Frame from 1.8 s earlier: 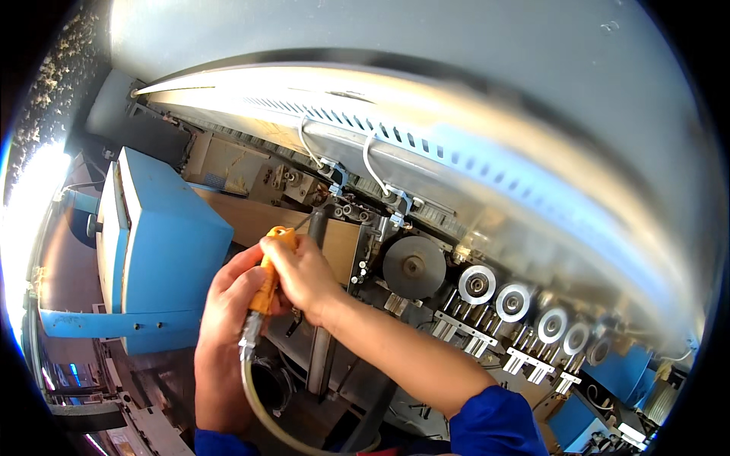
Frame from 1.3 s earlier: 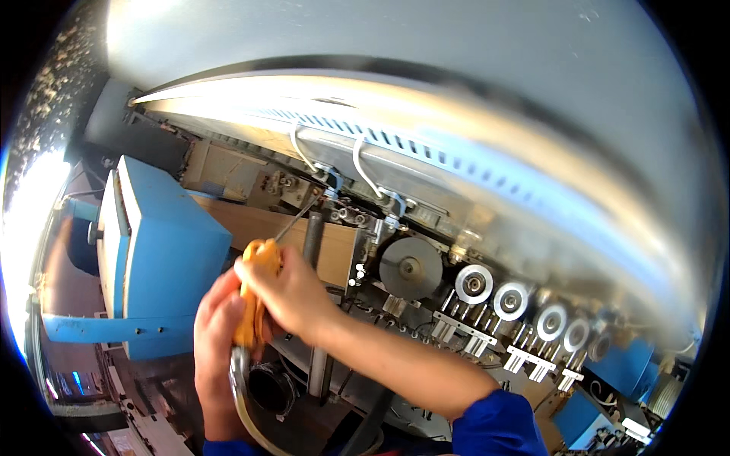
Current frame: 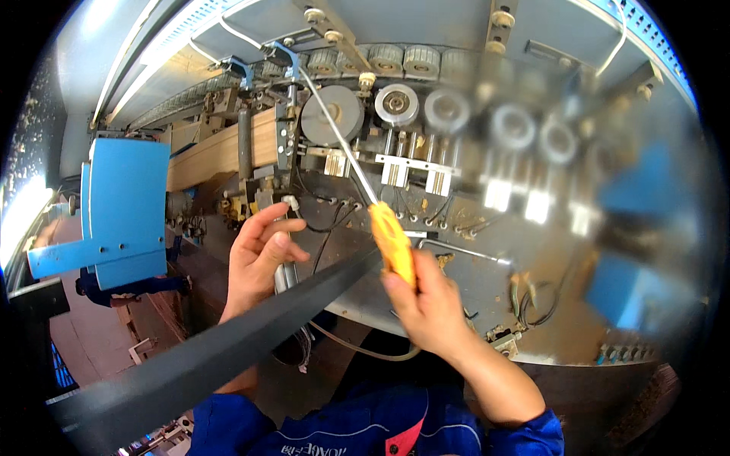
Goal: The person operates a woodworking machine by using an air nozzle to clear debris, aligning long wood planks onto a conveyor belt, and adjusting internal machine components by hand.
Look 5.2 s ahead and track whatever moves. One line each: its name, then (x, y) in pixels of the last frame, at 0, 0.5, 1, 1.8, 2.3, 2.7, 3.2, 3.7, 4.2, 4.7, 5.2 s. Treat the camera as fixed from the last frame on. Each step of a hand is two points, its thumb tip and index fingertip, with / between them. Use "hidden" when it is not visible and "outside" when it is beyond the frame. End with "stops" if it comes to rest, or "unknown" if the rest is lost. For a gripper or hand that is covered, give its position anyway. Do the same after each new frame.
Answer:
yellow air blow gun with hose: (390, 237) (463, 322) (457, 313) (428, 181) (404, 150) (406, 167) (519, 248) (415, 336) (462, 316) (512, 340) (544, 359)
left hand: (285, 238)/(283, 210) (332, 362)/(328, 345) (339, 397)/(334, 380) (333, 416)/(329, 409) (356, 427)/(353, 423) (363, 422)/(363, 416) (355, 409)/(349, 404) (359, 403)/(357, 397) (329, 391)/(331, 388) (321, 387)/(322, 383) (323, 386)/(323, 382)
right hand: (389, 281)/(402, 263) (461, 348)/(462, 342) (449, 341)/(459, 329) (434, 210)/(446, 183) (418, 180)/(423, 166) (410, 195)/(426, 185) (515, 275)/(531, 253) (432, 363)/(438, 336) (466, 338)/(480, 322) (504, 362)/(527, 348) (530, 374)/(545, 366)

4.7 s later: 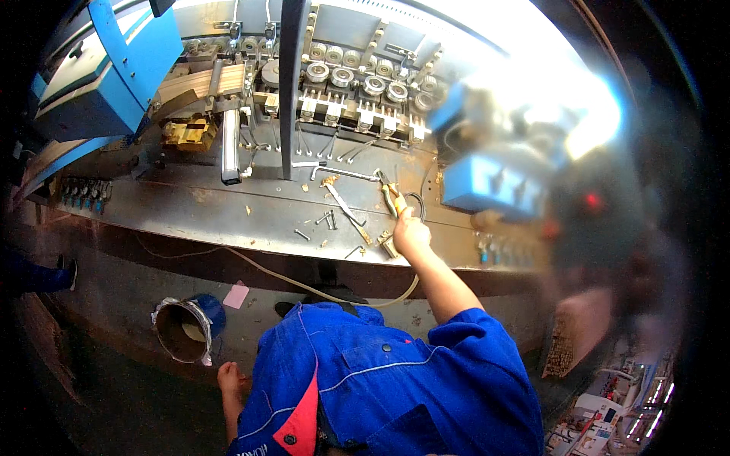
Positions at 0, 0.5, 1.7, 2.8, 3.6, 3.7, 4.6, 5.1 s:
yellow air blow gun with hose: (400, 205) (431, 222) (425, 303) (404, 253) (250, 248) (265, 245) (364, 344) (398, 422)
left hand: (235, 363)/(234, 362) (236, 361)/(235, 359) (258, 361)/(252, 358) (269, 380)/(264, 379) (204, 380)/(208, 386) (200, 373)/(202, 377) (208, 396)/(208, 399) (215, 389)/(214, 390)
right hand: (402, 225)/(414, 211) (428, 238)/(436, 231) (438, 325)/(437, 302) (408, 279)/(412, 252) (264, 271)/(263, 246) (276, 271)/(277, 244) (361, 362)/(368, 351) (392, 421)/(391, 421)

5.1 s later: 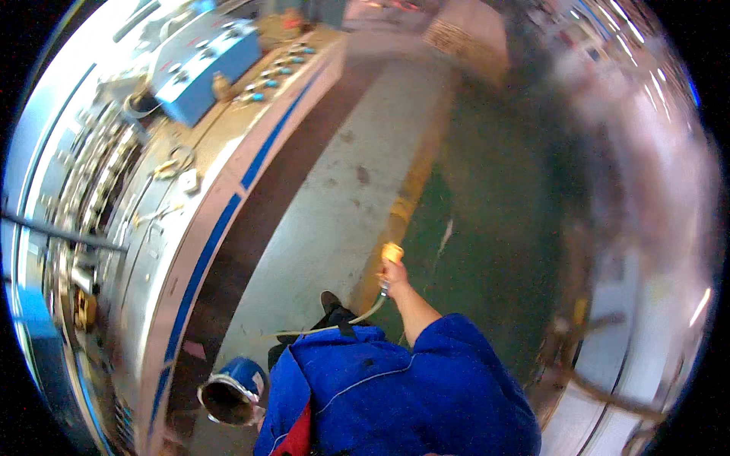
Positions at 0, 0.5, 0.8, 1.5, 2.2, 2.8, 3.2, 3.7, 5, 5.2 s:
yellow air blow gun with hose: (391, 254) (457, 340) (468, 356) (481, 244) (510, 217) (508, 215) (429, 218) (363, 232) (159, 354) (147, 336)
left hand: (267, 407)/(270, 410) (222, 370)/(221, 370) (232, 367)/(231, 368) (305, 355)/(303, 358) (310, 335)/(308, 340) (319, 336)/(317, 340) (327, 393)/(319, 395) (353, 415)/(347, 417) (337, 431)/(340, 431) (323, 422)/(324, 423)
right hand: (384, 260)/(385, 261) (455, 335)/(450, 333) (459, 352)/(460, 352) (468, 248)/(468, 249) (499, 216)/(501, 217) (497, 216)/(496, 218) (426, 225)/(429, 222) (364, 240)/(367, 234) (178, 353)/(173, 344) (166, 337)/(159, 327)

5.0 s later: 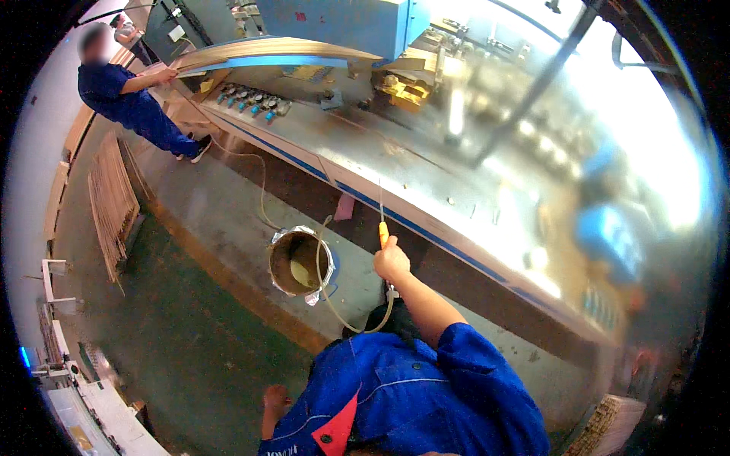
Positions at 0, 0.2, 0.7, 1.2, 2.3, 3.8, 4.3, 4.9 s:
yellow air blow gun with hose: (383, 234) (398, 212) (426, 169) stops
left hand: (284, 388)/(283, 387) (303, 388)/(298, 383) (332, 419)/(325, 418) (317, 400)/(312, 399) (255, 362)/(255, 361) (244, 329)/(244, 328) (272, 365)/(269, 365) (272, 365)/(269, 364)
right hand: (381, 252)/(390, 244) (395, 231)/(404, 219) (417, 178)/(422, 173) (400, 232)/(404, 229) (393, 82)/(387, 82) (429, 77)/(425, 78) (428, 77)/(430, 82) (428, 91)/(441, 85)

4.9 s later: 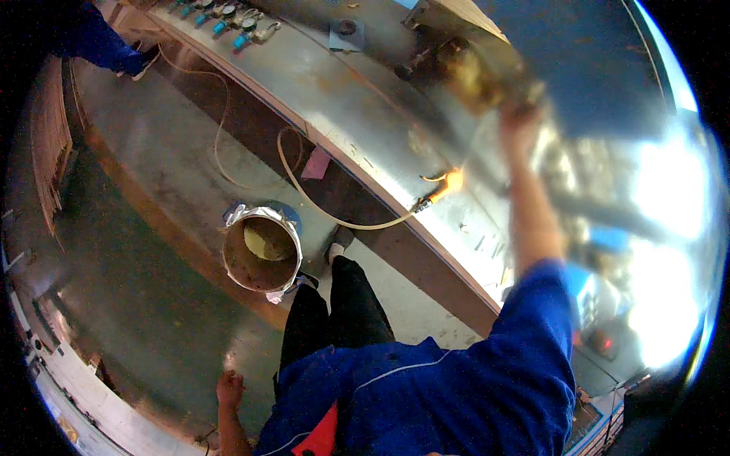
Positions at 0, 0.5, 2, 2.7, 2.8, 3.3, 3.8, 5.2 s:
right hand: (509, 100)/(529, 103) (508, 107)/(517, 105) (325, 255)/(327, 257) (232, 178)/(237, 174) (225, 158)/(230, 154) (225, 145)/(229, 149) (204, 125)/(207, 130) (222, 73)/(232, 77)

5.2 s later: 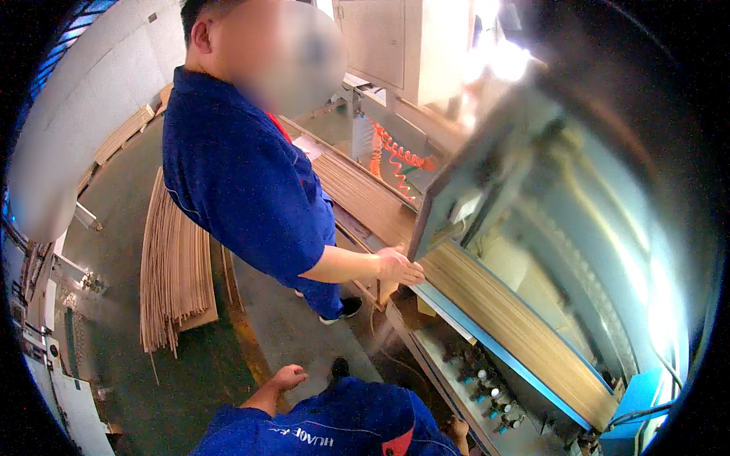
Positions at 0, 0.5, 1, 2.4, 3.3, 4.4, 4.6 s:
left hand: (307, 378)/(301, 371) (304, 367)/(298, 360) (292, 366)/(290, 363) (299, 423)/(292, 419) (269, 416)/(263, 411) (322, 199)/(318, 177) unknown
right hand: (448, 418)/(449, 417) (444, 412)/(449, 411) (441, 408)/(438, 412) (453, 382)/(451, 385) (392, 397)/(396, 395) (363, 205)/(386, 190) (357, 191)/(381, 178)

